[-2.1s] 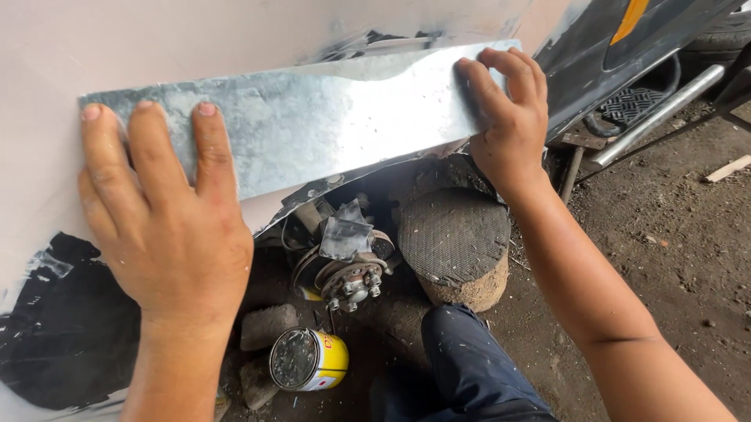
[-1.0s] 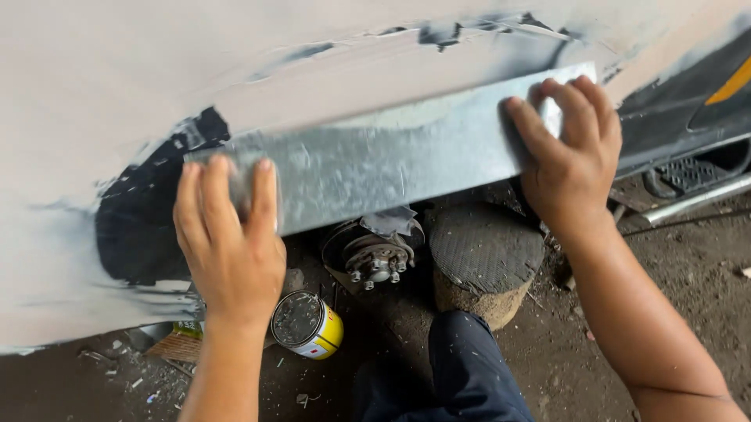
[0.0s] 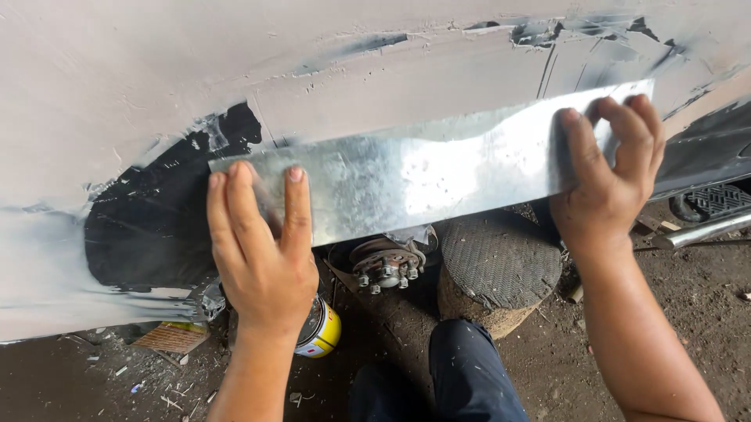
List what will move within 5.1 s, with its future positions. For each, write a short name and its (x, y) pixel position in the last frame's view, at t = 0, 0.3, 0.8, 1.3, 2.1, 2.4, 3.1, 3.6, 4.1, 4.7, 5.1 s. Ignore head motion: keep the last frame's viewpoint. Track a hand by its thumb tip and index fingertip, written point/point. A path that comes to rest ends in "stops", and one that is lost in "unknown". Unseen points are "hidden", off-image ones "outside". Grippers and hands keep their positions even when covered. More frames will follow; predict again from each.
long metal spreader blade: (432, 171) (429, 232) (449, 330) (480, 388) (368, 418) (382, 421) (408, 409) (443, 414) (480, 420) (463, 415) (431, 395)
small metal putty scraper: (414, 208) (414, 208) (414, 208) (414, 208) (421, 214) (399, 240) (438, 237) (555, 325) (564, 336) (490, 381) outside
left hand: (283, 203)/(294, 164) (309, 261)/(321, 234) outside/(362, 402) outside outside outside outside outside outside outside outside
right hand: (562, 135)/(567, 113) (535, 203)/(537, 188) (463, 410)/(457, 392) outside (412, 259)/(410, 252) (418, 252)/(409, 255) (485, 257)/(469, 239) (573, 332)/(583, 306) (560, 340)/(584, 321) (487, 386)/(505, 349) outside/(446, 392)

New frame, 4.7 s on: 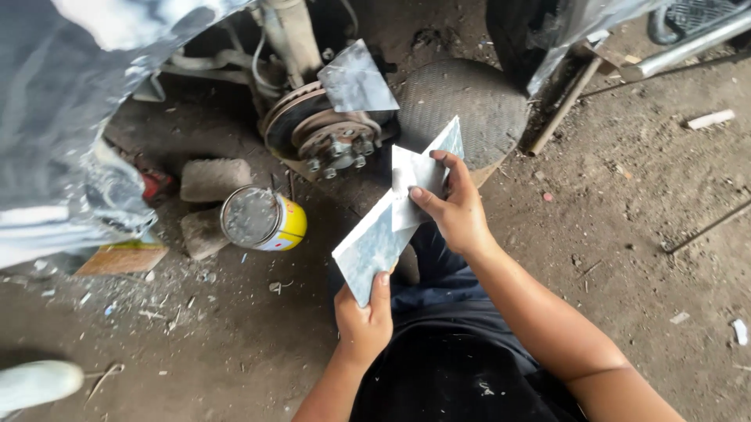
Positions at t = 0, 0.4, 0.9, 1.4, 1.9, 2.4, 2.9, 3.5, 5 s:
long metal spreader blade: (390, 220) (354, 204) (348, 209) (393, 179) (422, 114) (410, 117) (402, 119) stops
small metal putty scraper: (415, 186) (319, 256) (231, 314) (465, 253) (535, 254) (523, 252) (504, 247) (494, 244) (547, 228)
wider metal putty scraper: (357, 80) (357, 80) (357, 80) (357, 80) (357, 80) (357, 80) (357, 80) (357, 80) (449, 207)
left hand: (383, 275)/(389, 263) (353, 287)/(352, 277) (335, 298)/(332, 289) (341, 259)/(342, 239) (394, 179)/(400, 167) (373, 178)/(378, 174) (369, 191)/(370, 194) (329, 150)/(306, 144) (414, 204)/(419, 186)
right hand: (413, 192)/(431, 156) (362, 238)/(367, 194) (313, 286)/(310, 235) (488, 249)/(485, 205) (557, 258)/(554, 227) (544, 254)/(540, 228) (524, 250)/(519, 224) (513, 245)/(508, 220) (519, 250)/(494, 207)

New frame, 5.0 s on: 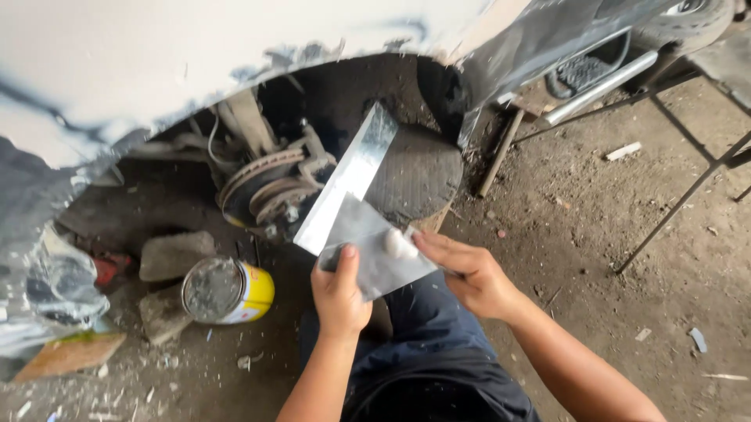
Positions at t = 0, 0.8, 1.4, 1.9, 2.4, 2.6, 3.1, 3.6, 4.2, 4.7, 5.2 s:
small metal putty scraper: (432, 253) (398, 184) (356, 232) (352, 240) (364, 248) (349, 247) (334, 240) (266, 256) (262, 271) (260, 272) (248, 263)
wider metal putty scraper: (375, 247) (417, 236) (475, 235) (465, 243) (404, 249) (385, 253) (401, 212) (387, 254) (344, 144) outside (306, 67)
left hand: (348, 250)/(354, 233) (390, 243)/(393, 225) (359, 254)/(344, 236) (345, 256)/(317, 225) (346, 257)/(347, 241) (347, 257)/(346, 237) (328, 250)/(326, 232) (242, 276)/(242, 257) (213, 281)/(236, 256) (219, 268)/(234, 254) (204, 264)/(230, 244)
right hand: (453, 276)/(419, 241) (422, 279)/(412, 265) (504, 232)/(497, 220) (497, 240)/(465, 224) (448, 273)/(426, 230) (421, 289)/(396, 252) (408, 252)/(392, 217) (421, 244)/(392, 233) (370, 179)/(346, 139) (295, 53)/outside (302, 111)/(266, 76)

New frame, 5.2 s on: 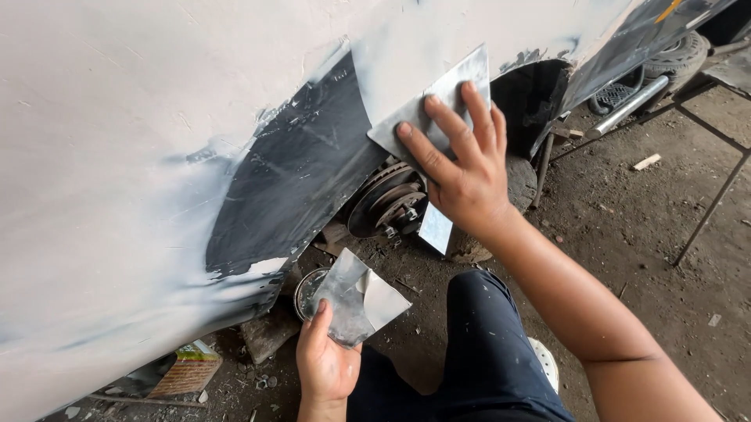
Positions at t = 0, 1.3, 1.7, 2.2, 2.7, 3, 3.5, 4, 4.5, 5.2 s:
small metal putty scraper: (358, 299) (325, 287) (334, 285) (333, 280) (344, 276) (322, 292) (321, 289) (318, 282) (348, 282) (280, 285)
wider metal putty scraper: (434, 115) (413, 118) (391, 83) (431, 160) (413, 242) (393, 270) (346, 106) (417, 173) (423, 252) (497, 199)
left hand: (321, 304)/(337, 283) (304, 303)/(311, 275) (313, 300)/(317, 274) (311, 293)/(315, 267) (323, 286)/(325, 264) (304, 305)/(299, 275) (301, 305)/(300, 276) (293, 297)/(303, 273) (328, 292)/(330, 270) (261, 297)/(262, 269)
right hand: (415, 153)/(398, 126) (421, 171)/(377, 159) (412, 116)/(354, 100) (426, 195)/(398, 177) (435, 270)/(395, 246) (420, 289)/(378, 284) (383, 139)/(305, 120) (412, 199)/(381, 192) (455, 285)/(411, 256) (488, 217)/(480, 174)

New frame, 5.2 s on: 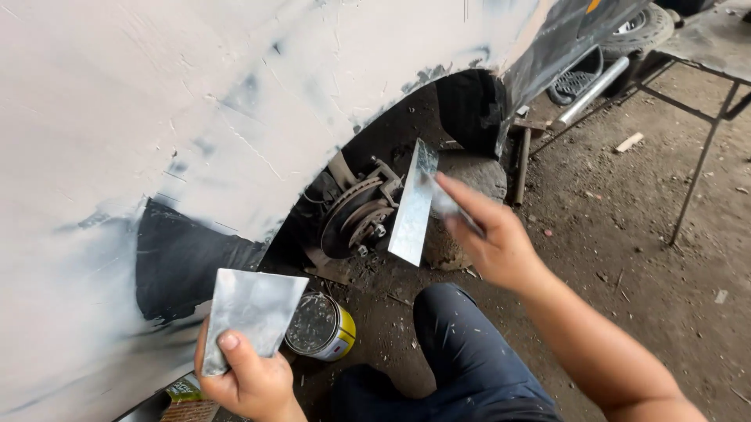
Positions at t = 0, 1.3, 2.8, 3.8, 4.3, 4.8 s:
small metal putty scraper: (252, 316) (288, 313) (304, 311) (313, 322) (326, 296) (396, 278)
wider metal putty scraper: (452, 204) (394, 34) (418, 36) (442, 72) (415, 164) (435, 234)
left hand: (232, 332)/(235, 303) (266, 323)/(272, 297) (285, 315)/(293, 290) (293, 324)/(303, 303) (312, 302)/(306, 278) (382, 277)/(380, 255)
right hand: (447, 221)/(430, 182) (415, 64)/(387, 12) (431, 72)/(426, 20) (451, 99)/(439, 59) (424, 193)/(415, 157) (454, 274)/(423, 246)

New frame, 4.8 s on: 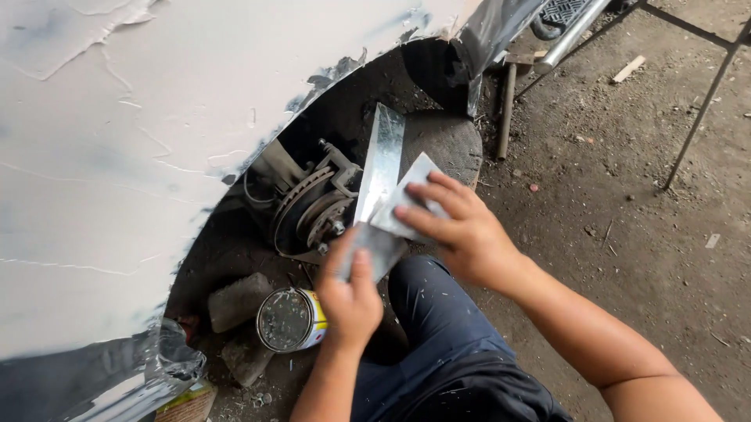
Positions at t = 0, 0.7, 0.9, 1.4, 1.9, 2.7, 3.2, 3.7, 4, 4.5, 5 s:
small metal putty scraper: (371, 251) (330, 286) (345, 317) outside outside outside outside outside outside (332, 382) (324, 343)
wider metal putty scraper: (413, 199) (459, 197) (463, 158) (481, 119) (512, 159) (500, 249) (611, 95) (497, 275) outside (379, 376) (458, 24)
left hand: (354, 251)/(352, 227) (309, 310)/(302, 274) (320, 338)/(323, 297) outside outside outside outside outside outside (323, 394)/(314, 371) (306, 355)/(307, 334)
right hand: (437, 240)/(398, 214) (491, 194)/(463, 165) (503, 137)/(472, 115) (506, 84)/(492, 92) (534, 125)/(521, 125) (515, 230)/(499, 209) (631, 155)/(628, 77) (629, 403)/(526, 231) outside (410, 388)/(360, 396) (491, 52)/outside

